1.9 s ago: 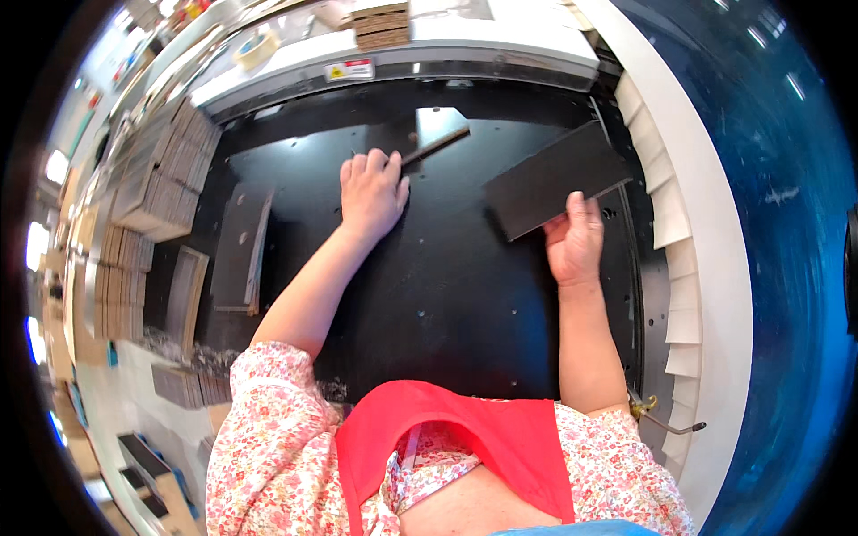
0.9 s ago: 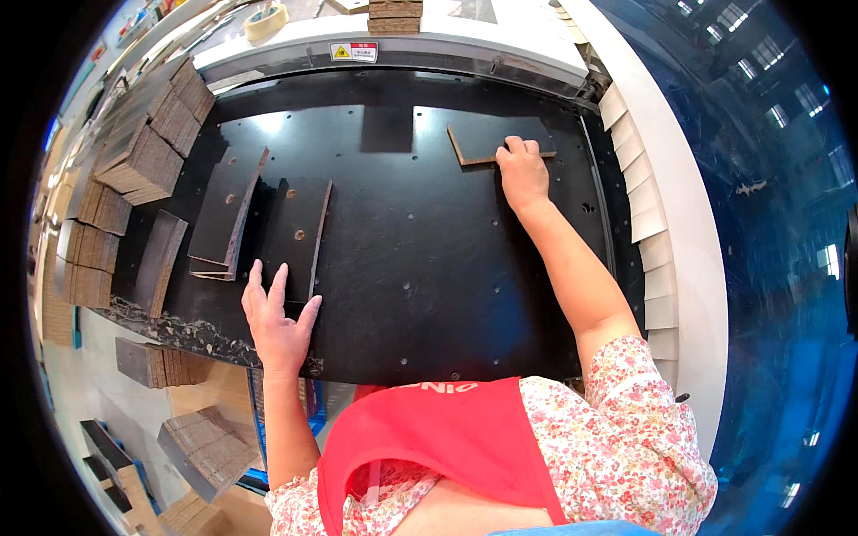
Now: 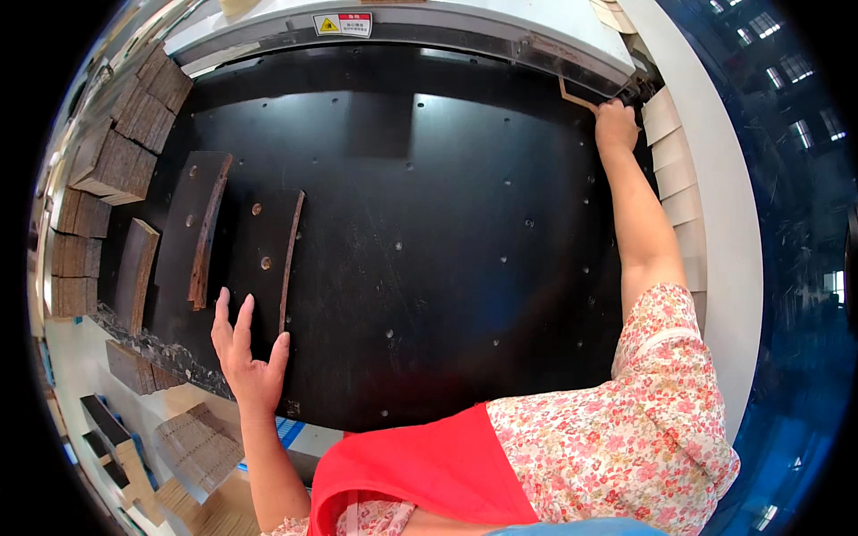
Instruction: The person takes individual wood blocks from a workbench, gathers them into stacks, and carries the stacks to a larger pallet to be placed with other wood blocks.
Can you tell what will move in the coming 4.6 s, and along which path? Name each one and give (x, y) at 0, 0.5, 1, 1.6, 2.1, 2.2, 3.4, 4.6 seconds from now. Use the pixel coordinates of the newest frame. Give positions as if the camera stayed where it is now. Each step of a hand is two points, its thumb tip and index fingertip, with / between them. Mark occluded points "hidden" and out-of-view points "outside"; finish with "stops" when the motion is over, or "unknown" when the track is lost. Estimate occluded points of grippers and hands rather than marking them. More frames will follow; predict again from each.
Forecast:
black laminated board: (590, 92) (603, 109) (594, 101) (595, 100) hidden hidden hidden hidden
black laminated board with two holes: (265, 259) (270, 252) (263, 252) (262, 257) (261, 257) (261, 257) (359, 291) (567, 143)
left hand: (278, 339)/(249, 299) (278, 331)/(250, 293) (270, 332)/(242, 295) (271, 334)/(242, 299) (269, 334)/(240, 298) (269, 334)/(240, 298) (347, 350)/(307, 278) (277, 328)/(259, 300)
right hand: (592, 108)/(602, 113) (562, 95)/(608, 113) (555, 94)/(596, 112) (555, 93)/(598, 111) unknown

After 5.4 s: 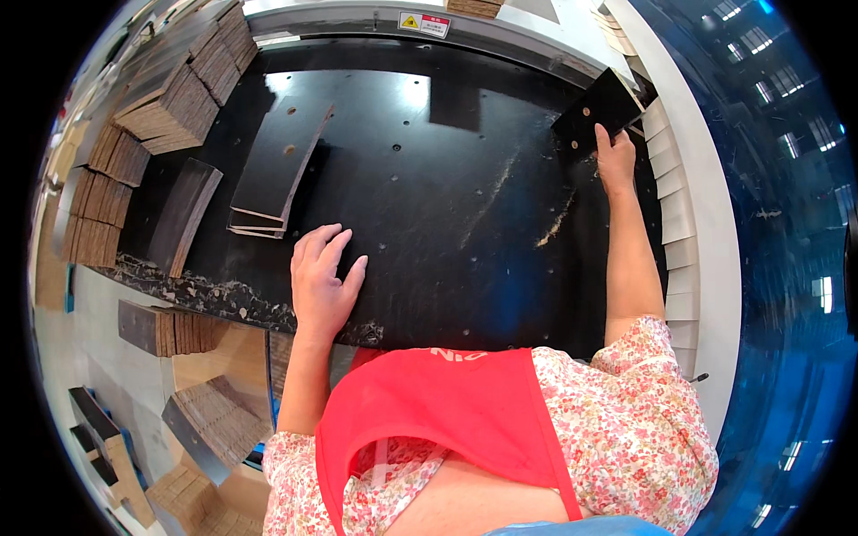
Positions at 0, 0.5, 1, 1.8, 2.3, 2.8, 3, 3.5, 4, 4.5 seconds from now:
black laminated board with two holes: (595, 117) (499, 131) (375, 128) (268, 172) (259, 173) (277, 164) (270, 169) (256, 173) (249, 163) (249, 163)
left hand: (357, 261)/(346, 235) (358, 260)/(347, 237) (332, 276)/(309, 256) (294, 231)/(221, 191) (275, 220)/(218, 164) (281, 228)/(225, 183) (278, 229)/(218, 193) (289, 235)/(216, 199) (285, 213)/(219, 192) (257, 434)/(221, 454)
right hand: (596, 123)/(600, 123) (525, 113)/(517, 97) (387, 104)/(370, 98) (320, 140)/(280, 100) (339, 169)/(290, 120) (303, 141)/(318, 103) (292, 135)/(304, 109) (313, 92)/(327, 109) (334, 84)/(324, 90) (331, 62)/(320, 59)

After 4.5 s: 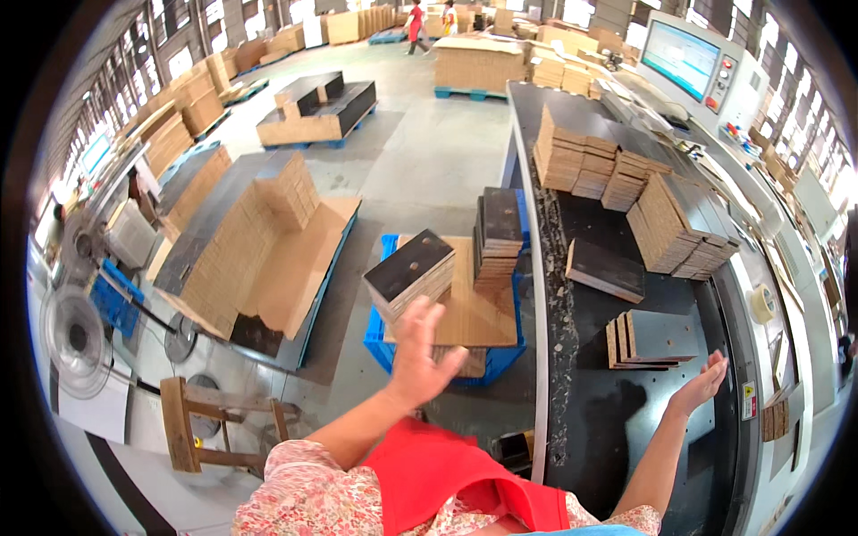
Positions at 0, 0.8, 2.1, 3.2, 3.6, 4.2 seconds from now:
stack of drilled black boards: (409, 275) (428, 283) (428, 299) (423, 300) (418, 300) (303, 269)
left hand: (460, 352)/(440, 309) (364, 314)/(389, 331) (374, 309)/(402, 303) (369, 304)/(398, 303) (362, 299)/(394, 300) (264, 264)/(285, 267)
right hand: (722, 361)/(719, 349) (490, 253)/(484, 269) (443, 278)/(436, 287) (446, 287)/(440, 290) (444, 293)/(437, 294) (331, 265)/(327, 263)

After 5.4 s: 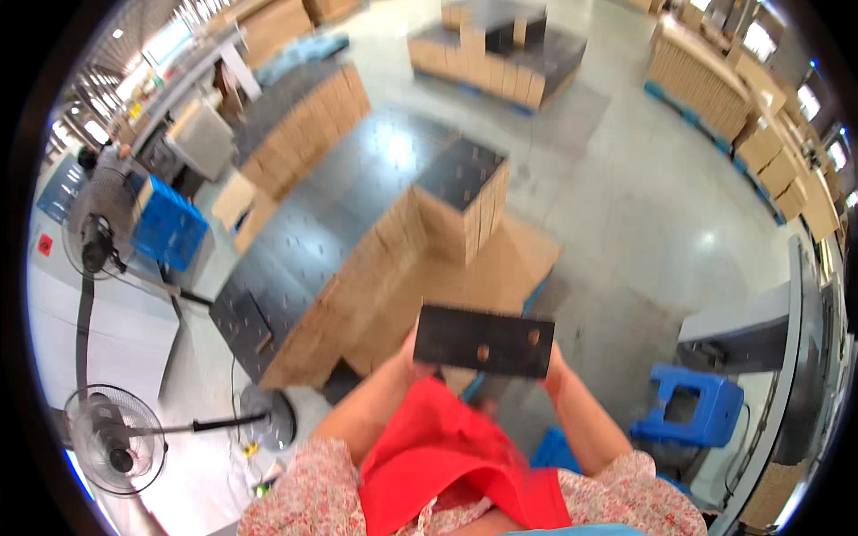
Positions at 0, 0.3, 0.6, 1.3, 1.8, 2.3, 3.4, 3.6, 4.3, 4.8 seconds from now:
stack of drilled black boards: (484, 342) (467, 301) (453, 282) (457, 263) (452, 253) (446, 247) stops
left hand: (439, 323)/(456, 318) (439, 278)/(454, 283) (432, 257)/(446, 265) (428, 251)/(439, 254) (428, 257)/(441, 258) (427, 248)/(435, 249) (447, 249)/(461, 251) (443, 251)/(459, 254) (376, 348)/(385, 363) (367, 412)/(373, 420)
right hand: (536, 318)/(511, 323) (520, 298)/(495, 299) (495, 293)/(479, 290) (485, 274)/(476, 272) (476, 269)/(472, 267) (478, 264)/(468, 263) (480, 305)/(471, 309) (479, 311)/(471, 315) (492, 407)/(487, 413) (552, 474)/(554, 473)

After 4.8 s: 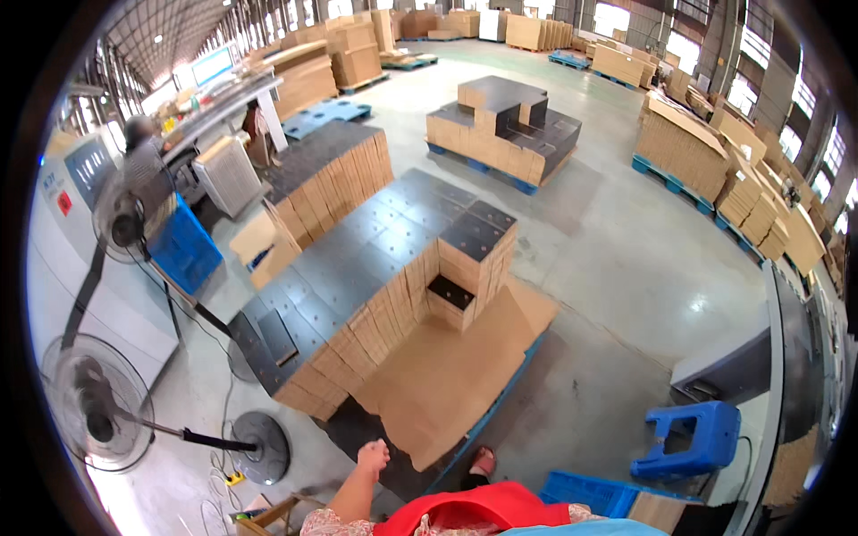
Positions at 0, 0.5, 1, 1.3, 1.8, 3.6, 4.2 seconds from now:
stack of drilled black boards: hidden (709, 522) (709, 522) (709, 522) (709, 522) outside outside
left hand: (381, 440)/(386, 449) (401, 494)/(404, 497) (515, 502)/(511, 498) outside/(597, 528) (662, 534)/(642, 535) outside outside/(681, 535)
right hand: (562, 508)/(563, 508) (536, 525)/(536, 529) outside outside outside outside outside

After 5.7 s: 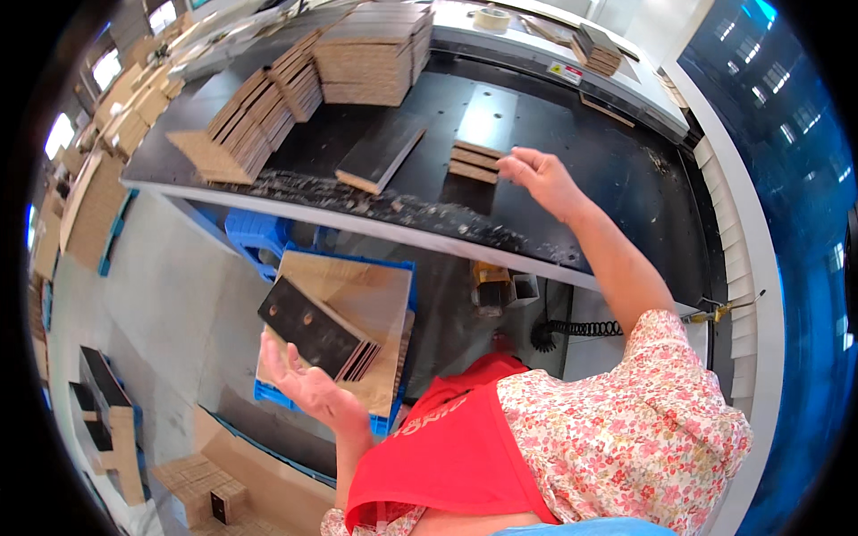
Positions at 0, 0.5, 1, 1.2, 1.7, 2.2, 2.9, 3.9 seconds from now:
black laminated board: (607, 106) (606, 108) (601, 118) (594, 121) (522, 96) (495, 125) stops
plain black laminated board: hidden hidden hidden hidden hidden hidden (364, 30) (387, 88)
left hand: (307, 369)/(274, 340) (441, 192)/(406, 179) (441, 190)/(412, 181) (448, 186)/(420, 178) (457, 182)/(430, 177) (458, 183)/(435, 178) (466, 186)/(444, 177) (470, 186)/(449, 176)
right hand: (511, 163)/(504, 162) (600, 127)/(601, 119) (601, 133)/(601, 128) (598, 137)/(593, 127) (535, 110)/(527, 104) (503, 94)/(487, 85) (387, 63)/(380, 36) (398, 99)/(373, 78)

